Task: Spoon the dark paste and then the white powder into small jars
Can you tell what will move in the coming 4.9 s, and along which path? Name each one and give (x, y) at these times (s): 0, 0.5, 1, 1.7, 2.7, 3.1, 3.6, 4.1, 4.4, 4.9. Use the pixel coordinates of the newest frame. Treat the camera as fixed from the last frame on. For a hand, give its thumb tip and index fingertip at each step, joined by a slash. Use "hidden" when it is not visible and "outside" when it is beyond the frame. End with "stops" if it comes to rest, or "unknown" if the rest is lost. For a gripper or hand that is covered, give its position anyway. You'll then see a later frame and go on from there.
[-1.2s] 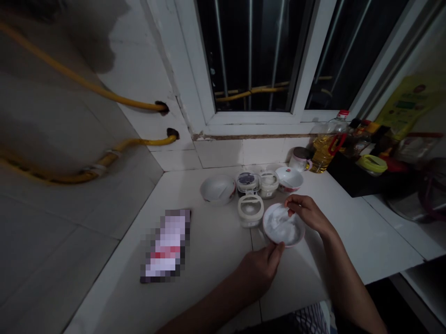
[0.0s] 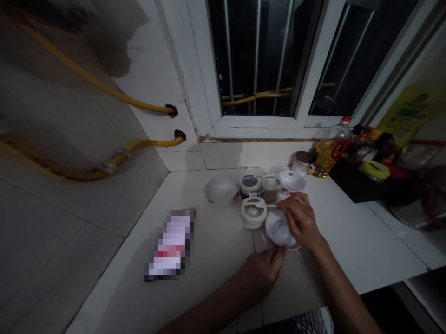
small white plastic spoon: (267, 206) (288, 199) (291, 214) (289, 219) (261, 212) (261, 206) (261, 211) (291, 215) (288, 218) (284, 223)
right hand: (286, 210)/(275, 209) (301, 193)/(298, 196) (296, 203)/(292, 208) (296, 208)/(293, 211) (276, 209)/(264, 210) (275, 207)/(263, 207) (279, 214)/(264, 213) (296, 208)/(291, 212) (292, 212)/(288, 216) (290, 215)/(287, 219)

